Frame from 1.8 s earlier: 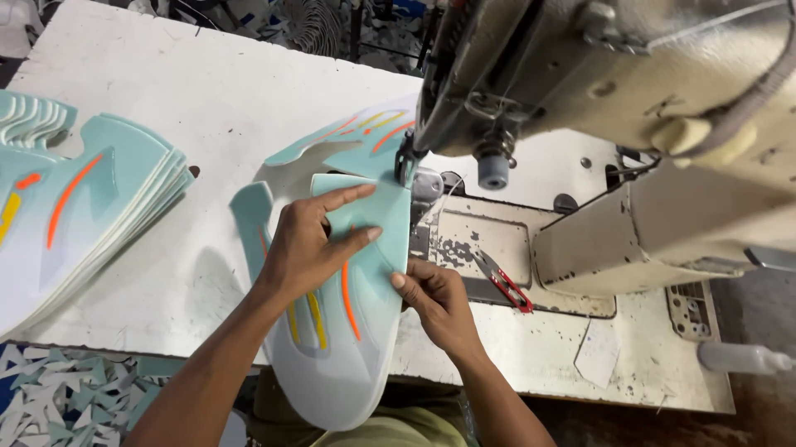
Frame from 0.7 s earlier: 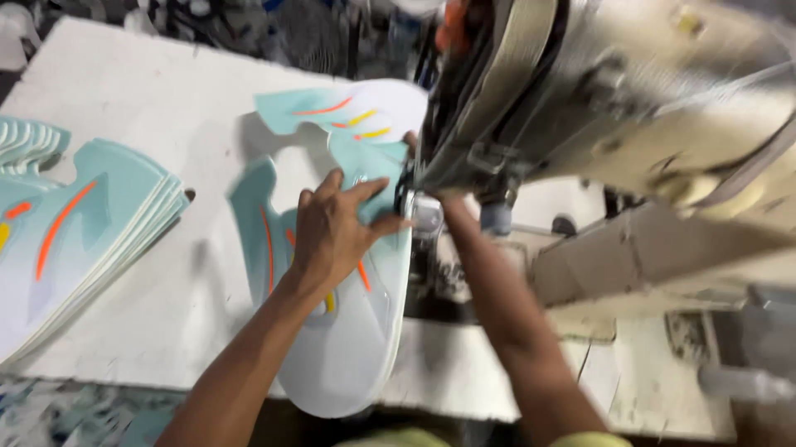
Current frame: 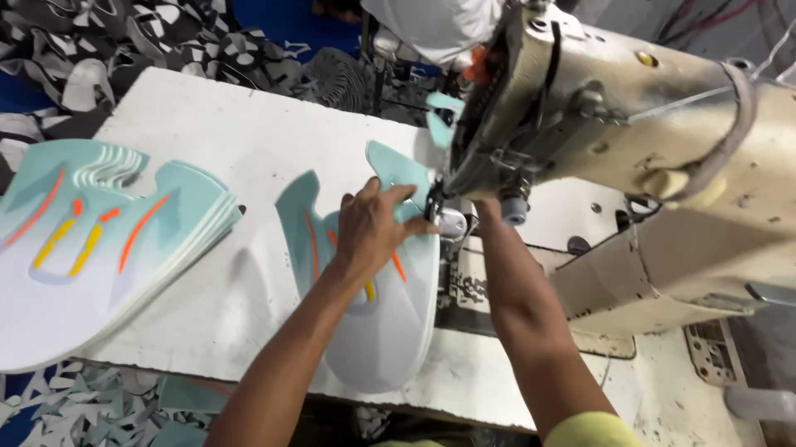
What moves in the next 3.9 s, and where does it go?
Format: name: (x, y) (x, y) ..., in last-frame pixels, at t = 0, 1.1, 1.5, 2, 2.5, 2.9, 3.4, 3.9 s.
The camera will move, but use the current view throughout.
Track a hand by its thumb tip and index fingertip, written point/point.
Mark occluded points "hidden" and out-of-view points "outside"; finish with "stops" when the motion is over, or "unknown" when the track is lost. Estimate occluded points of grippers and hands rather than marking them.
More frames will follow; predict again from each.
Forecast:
mint and white shoe upper: (371, 279) (348, 212) (349, 176) (306, 209) (337, 234) (367, 229) (376, 182) (389, 171)
left hand: (438, 239)/(409, 196) (373, 177)/(370, 141) (359, 149)/(352, 116) (295, 240)/(287, 188) (357, 286)/(335, 256) (365, 300)/(334, 247) (404, 241)/(397, 216) (413, 230)/(402, 189)
right hand: (453, 176)/(462, 164) (421, 263)/(409, 269) (422, 246)/(409, 251) (419, 245)/(406, 254) (410, 317)/(403, 315) (411, 273)/(405, 282) (715, 278)/(756, 277) (710, 307)/(715, 297)

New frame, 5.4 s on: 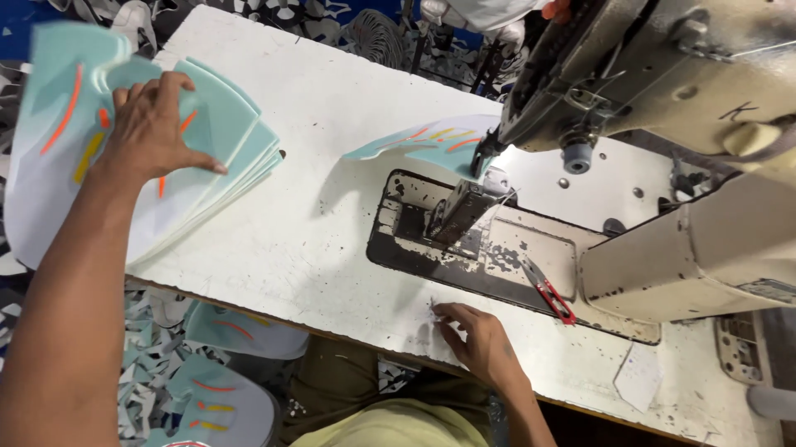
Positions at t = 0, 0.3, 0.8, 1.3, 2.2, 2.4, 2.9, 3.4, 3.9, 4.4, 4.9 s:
mint and white shoe upper: (438, 138) (438, 138) (438, 138) (438, 138) (438, 138) (438, 138) (482, 73) hidden hidden hidden hidden
mint and white shoe upper: (106, 161) (121, 174) (89, 152) (378, 281) (428, 224) (425, 203) (426, 189) (408, 204) (417, 139) (420, 93) (379, 133)
left hand: (220, 179)/(190, 89) (236, 185)/(220, 105) (172, 125)/(81, 53) (419, 249)/(430, 207) (460, 202)/(450, 160) (471, 192)/(451, 147) (479, 182)/(458, 138) (405, 195)/(402, 147) (418, 128)/(412, 95) (398, 89)/(388, 46) (334, 195)/(326, 139)
right hand: (438, 323)/(433, 307) (401, 318)/(399, 303) (392, 321)/(386, 308) (426, 272)/(420, 270) (459, 219)/(451, 233) (477, 208)/(466, 215) (477, 157)/(480, 160) (440, 282)/(438, 287) (456, 215)/(439, 220) (467, 193)/(447, 215) (462, 193)/(444, 211)

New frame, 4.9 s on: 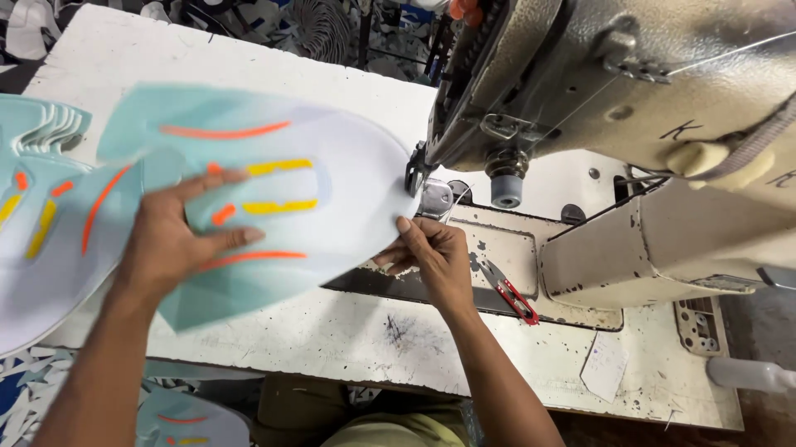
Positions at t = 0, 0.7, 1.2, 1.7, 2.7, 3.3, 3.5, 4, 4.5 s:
mint and white shoe upper: (279, 186) (323, 189) (350, 181) (361, 130) (368, 145) stops
mint and white shoe upper: (25, 226) (25, 226) (25, 226) (25, 226) (25, 226) (20, 215) outside (296, 355) (319, 309)
left hand: (261, 240)/(245, 176) (339, 265)/(312, 215) (378, 254)/(374, 222) (399, 197)/(396, 168) (149, 229)/(108, 165) (128, 208)/(74, 112) (65, 174)/outside (367, 291)/(368, 237) (385, 239)/(383, 191)
right hand: (404, 221)/(389, 239) (390, 298)/(384, 311) (498, 245)/(507, 234) (727, 292)/(755, 280) (722, 293)/(790, 283) (463, 359)/(457, 339) (419, 386)/(413, 372) (391, 299)/(386, 296) (402, 279)/(395, 276)

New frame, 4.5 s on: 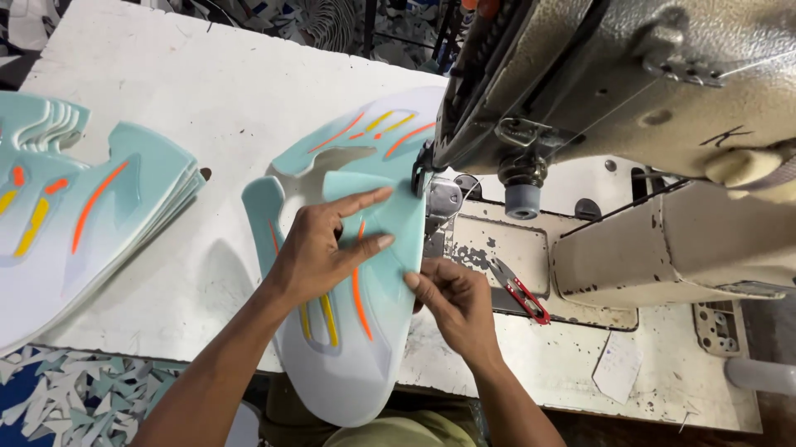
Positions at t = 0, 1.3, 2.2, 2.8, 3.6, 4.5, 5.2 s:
mint and white shoe upper: (379, 127) (434, 76) hidden hidden hidden hidden hidden
mint and white shoe upper: (323, 310) (320, 268) (313, 226) (322, 151) (291, 127) (307, 196) (345, 169)
left hand: (391, 238)/(389, 187) (425, 215)/(405, 171) (343, 189)/(343, 137) (351, 116)/(338, 65) (284, 107)/(251, 40) (329, 260)/(304, 222) (373, 276)/(366, 236)
right hand: (409, 279)/(401, 275) (471, 148)/(474, 156) (392, 293)/(384, 301) (407, 225)/(391, 228) (413, 218)/(400, 222) (391, 292)/(392, 294) (409, 232)/(401, 231)

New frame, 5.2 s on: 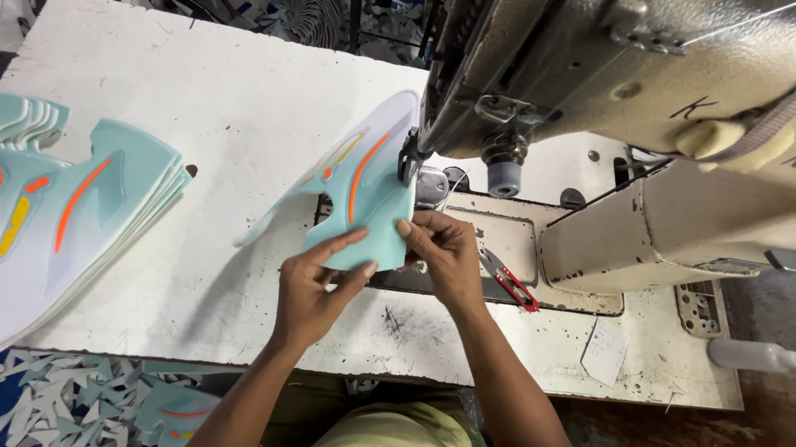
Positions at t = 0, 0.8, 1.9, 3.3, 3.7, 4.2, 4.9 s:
mint and white shoe upper: (342, 168) (351, 129) (363, 106) (363, 106) (363, 106) (363, 106) hidden
mint and white shoe upper: (15, 221) (15, 221) outside (313, 291) (320, 272) (320, 238) (340, 252)
left hand: (371, 270)/(364, 232) (389, 199)/(384, 168) (107, 173)/(44, 107) (370, 214)/(367, 168) (390, 210)/(373, 159) (404, 190)/(380, 144) (354, 217)/(309, 154)
right hand: (405, 227)/(397, 226) (714, 292)/(722, 281) unknown

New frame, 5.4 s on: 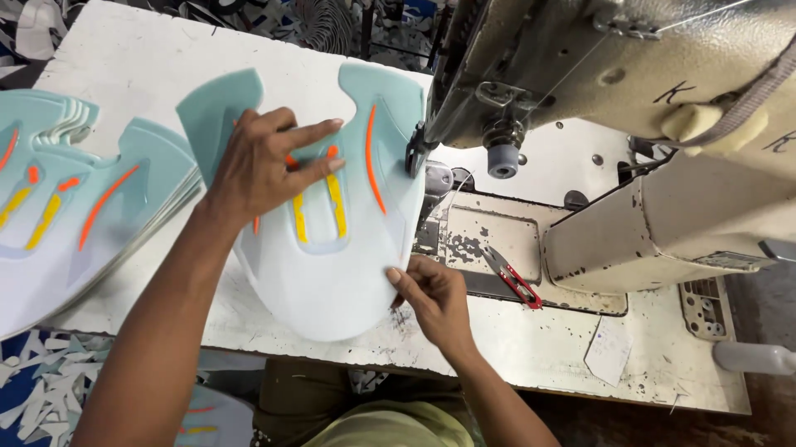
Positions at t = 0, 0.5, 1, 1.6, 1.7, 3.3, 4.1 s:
mint and white shoe upper: (318, 211) (328, 135) (321, 104) (284, 175) (289, 190) (357, 107) (361, 122)
mint and white shoe upper: (29, 216) (29, 216) (29, 216) (29, 216) (29, 216) (29, 216) outside
left hand: (339, 169)/(334, 127) (347, 103)/(336, 66) (317, 72)/(297, 27) (269, 248)/(264, 199) (282, 269)/(274, 221) (393, 177)/(387, 151) (128, 216)/(53, 135)
right hand: (390, 273)/(384, 277) (404, 204)/(394, 216) (407, 202)/(396, 206) stops

